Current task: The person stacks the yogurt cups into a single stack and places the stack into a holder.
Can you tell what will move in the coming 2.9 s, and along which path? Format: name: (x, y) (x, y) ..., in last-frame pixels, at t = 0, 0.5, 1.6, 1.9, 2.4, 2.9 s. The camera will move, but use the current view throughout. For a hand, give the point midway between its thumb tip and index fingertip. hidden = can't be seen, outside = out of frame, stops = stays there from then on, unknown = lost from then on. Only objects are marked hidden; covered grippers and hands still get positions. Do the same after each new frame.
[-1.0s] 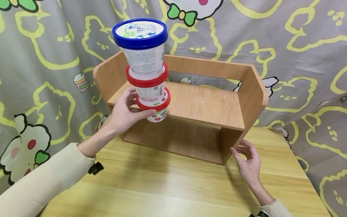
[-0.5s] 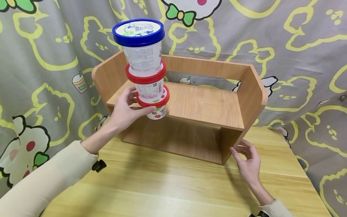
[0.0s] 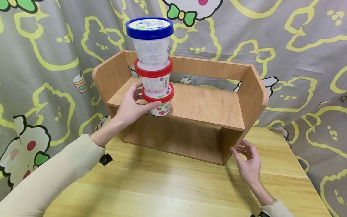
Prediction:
stack of three yogurt cups: (153, 67) (158, 66) (164, 63) stops
left hand: (153, 91) (156, 88) (161, 84) (161, 84) (157, 86) (147, 94)

